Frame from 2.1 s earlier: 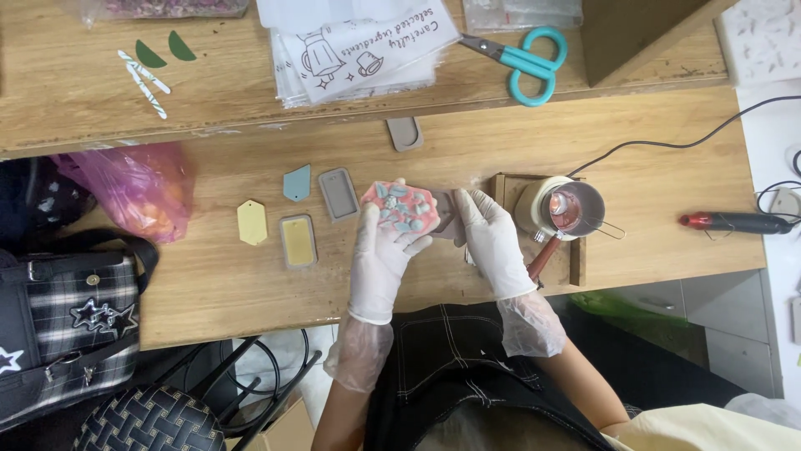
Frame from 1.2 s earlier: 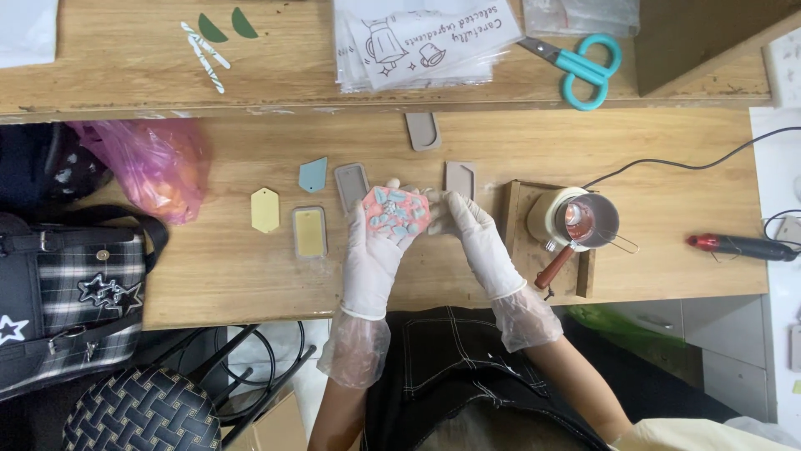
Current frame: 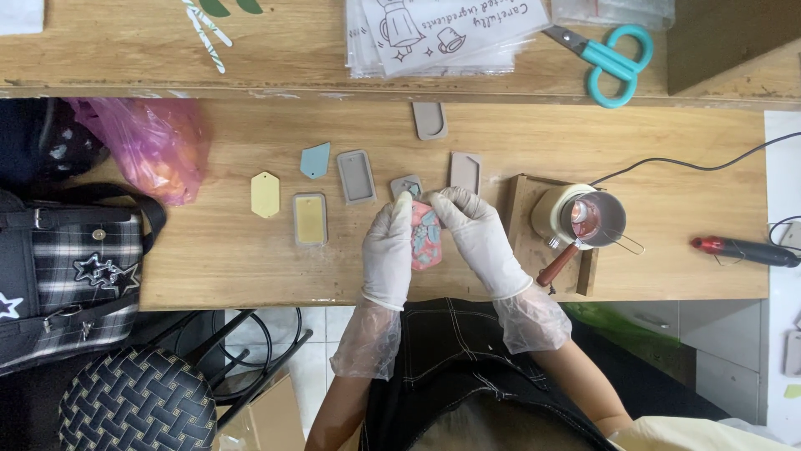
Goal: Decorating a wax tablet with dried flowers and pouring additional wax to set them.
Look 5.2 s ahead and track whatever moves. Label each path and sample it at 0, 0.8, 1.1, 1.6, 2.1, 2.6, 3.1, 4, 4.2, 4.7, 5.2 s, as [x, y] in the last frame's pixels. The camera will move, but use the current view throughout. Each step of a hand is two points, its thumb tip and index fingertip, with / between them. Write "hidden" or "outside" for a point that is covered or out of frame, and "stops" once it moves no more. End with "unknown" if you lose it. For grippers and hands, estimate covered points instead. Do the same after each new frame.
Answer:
pink hexagonal wax tablet: [423, 236] [419, 232] [420, 233] [398, 232] [378, 231] [408, 222] [418, 234] [420, 234] [423, 231] [422, 233] [411, 230]
left hand: [405, 204]/[418, 205] [397, 197]/[411, 207] [399, 197]/[415, 212] [371, 204]/[390, 210] [348, 216]/[360, 217] [387, 208]/[402, 207] [398, 207]/[409, 206] [400, 202]/[409, 209] [408, 203]/[411, 211] [410, 206]/[411, 208] [392, 203]/[399, 204]
right hand: [439, 201]/[430, 200] [425, 223]/[421, 199] [418, 219]/[418, 199] [433, 188]/[424, 194] [429, 205]/[430, 206] [423, 219]/[415, 195] [424, 213]/[417, 195] [434, 208]/[436, 196] [427, 217]/[425, 202] [427, 211]/[425, 201] [422, 200]/[422, 195]

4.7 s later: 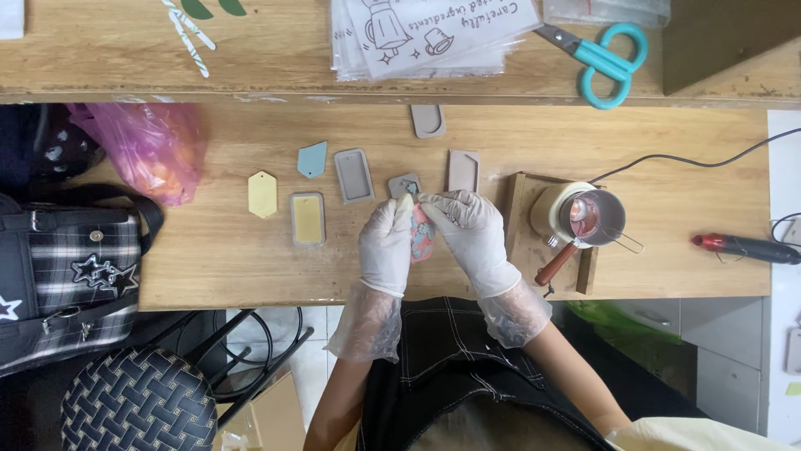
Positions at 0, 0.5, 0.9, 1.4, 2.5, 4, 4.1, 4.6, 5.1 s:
pink hexagonal wax tablet: [421, 232] [409, 229] [396, 232] [403, 232] [408, 233] [407, 219] stops
left hand: [409, 204]/[410, 207] [390, 202]/[398, 203] [368, 210]/[379, 218] [381, 210]/[392, 218] [390, 216]/[398, 215] [391, 197]/[401, 203] [390, 196]/[400, 202] [395, 200]/[402, 208] [389, 199]/[397, 204]
right hand: [425, 210]/[423, 200] [420, 199]/[420, 193] [420, 212]/[420, 200] [411, 220]/[408, 207] [419, 213]/[417, 205] [417, 219]/[412, 199] [413, 220]/[409, 197] [413, 219]/[415, 206] [413, 208]/[415, 204]

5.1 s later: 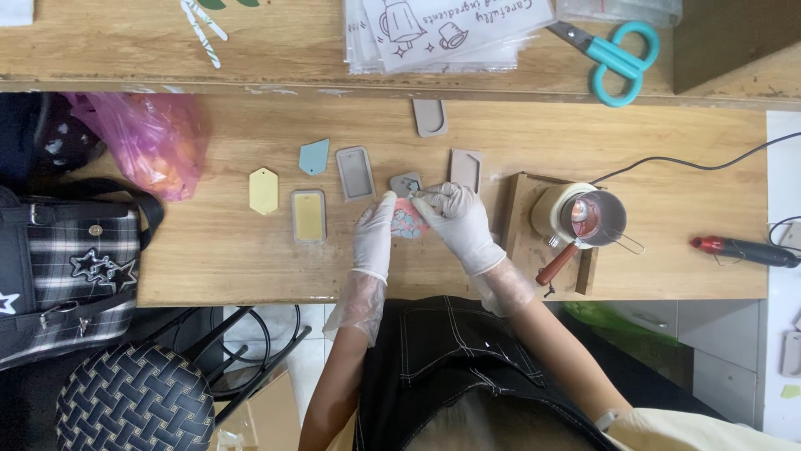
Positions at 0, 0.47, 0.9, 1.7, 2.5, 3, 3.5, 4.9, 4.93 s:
pink hexagonal wax tablet: [407, 219] [378, 210] [386, 206] [396, 197] [382, 193] [391, 185] [382, 196] [397, 196] [397, 196]
left hand: [389, 196]/[397, 201] [359, 207]/[365, 206] [370, 212]/[375, 207] [376, 201]/[383, 196] [379, 205]/[374, 200] [399, 206]/[390, 197] [385, 213]/[379, 205] [408, 217]/[402, 201] [407, 217]/[402, 201]
right hand: [414, 205]/[416, 201] [427, 196]/[434, 199] [424, 201]/[420, 196] [428, 188]/[427, 179] [408, 213]/[406, 197] [407, 205]/[409, 191] [422, 195]/[416, 203] [417, 208]/[415, 197] [417, 208]/[416, 198]

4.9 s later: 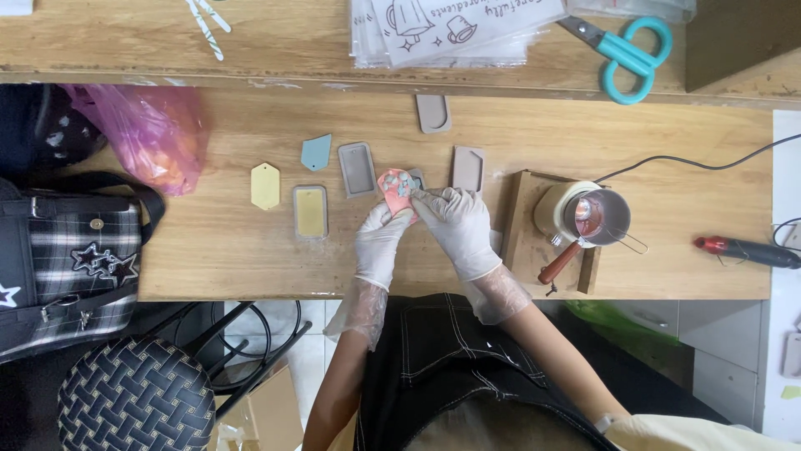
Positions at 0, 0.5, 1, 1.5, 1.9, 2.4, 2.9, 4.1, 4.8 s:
pink hexagonal wax tablet: [397, 193] [370, 202] [376, 196] [391, 192] [395, 193] [398, 197] [397, 202] stops
left hand: [406, 214]/[401, 197] [376, 219]/[370, 202] [375, 208]/[377, 201] [396, 207]/[394, 195] [397, 208]/[395, 196] [402, 208]/[400, 200] [399, 209]/[397, 204] [402, 213]/[401, 203] [394, 214]/[392, 208]

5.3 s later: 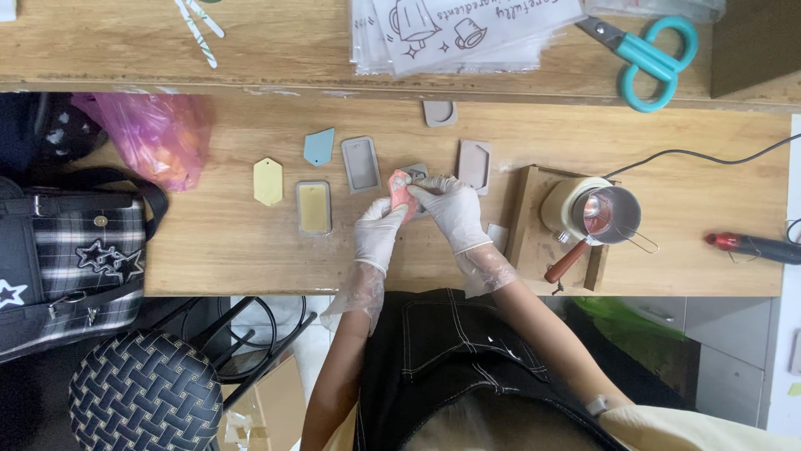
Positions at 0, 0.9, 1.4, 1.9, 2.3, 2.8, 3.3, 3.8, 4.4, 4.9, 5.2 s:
pink hexagonal wax tablet: [402, 194] [399, 198] [404, 207] [406, 209] [404, 211] [402, 213] [416, 190] [409, 201] [413, 204] [414, 208] [402, 208]
left hand: [404, 207]/[403, 201] [401, 208]/[398, 200] [409, 206]/[406, 195] [409, 210]/[409, 203] [407, 211]/[405, 202] [402, 210]/[403, 205] [421, 197]/[416, 171] [398, 191]/[405, 193] [401, 193]/[407, 191] [397, 194]/[404, 199] [382, 195]/[389, 200]
right hand: [413, 191]/[415, 183] [424, 187]/[423, 179] [416, 200]/[411, 180] [423, 197]/[413, 182] [424, 192]/[422, 186] [415, 204]/[412, 188] [426, 189]/[423, 178] [414, 199]/[411, 179] [419, 196]/[414, 184] [422, 193]/[421, 187] [432, 188]/[433, 188]

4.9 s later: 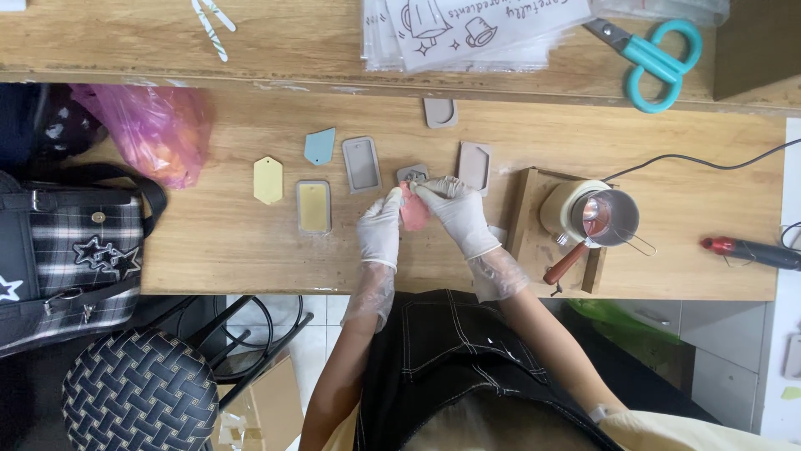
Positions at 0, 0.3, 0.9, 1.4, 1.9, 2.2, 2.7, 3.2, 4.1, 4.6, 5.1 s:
pink hexagonal wax tablet: [412, 207] [400, 207] [403, 206] [404, 203] [417, 196] [423, 194] [423, 197] [428, 199] [435, 187] stops
left hand: [395, 193]/[402, 198] [379, 194]/[387, 199] [385, 193]/[392, 199] [388, 193]/[393, 200] [396, 185]/[403, 189] [401, 182]/[407, 190] [401, 180]/[411, 182] [408, 175]/[420, 174] [421, 183]/[418, 165] [419, 181]/[416, 169] [419, 185]/[418, 174]
right hand: [420, 192]/[418, 185] [429, 187]/[431, 187] [404, 210]/[403, 197] [399, 210]/[401, 196] [421, 182]/[424, 171] [426, 180]/[424, 183] [422, 183]/[418, 181] [430, 179]/[417, 179] [436, 171]/[432, 170] [432, 172]/[428, 172] [431, 177]/[428, 177]

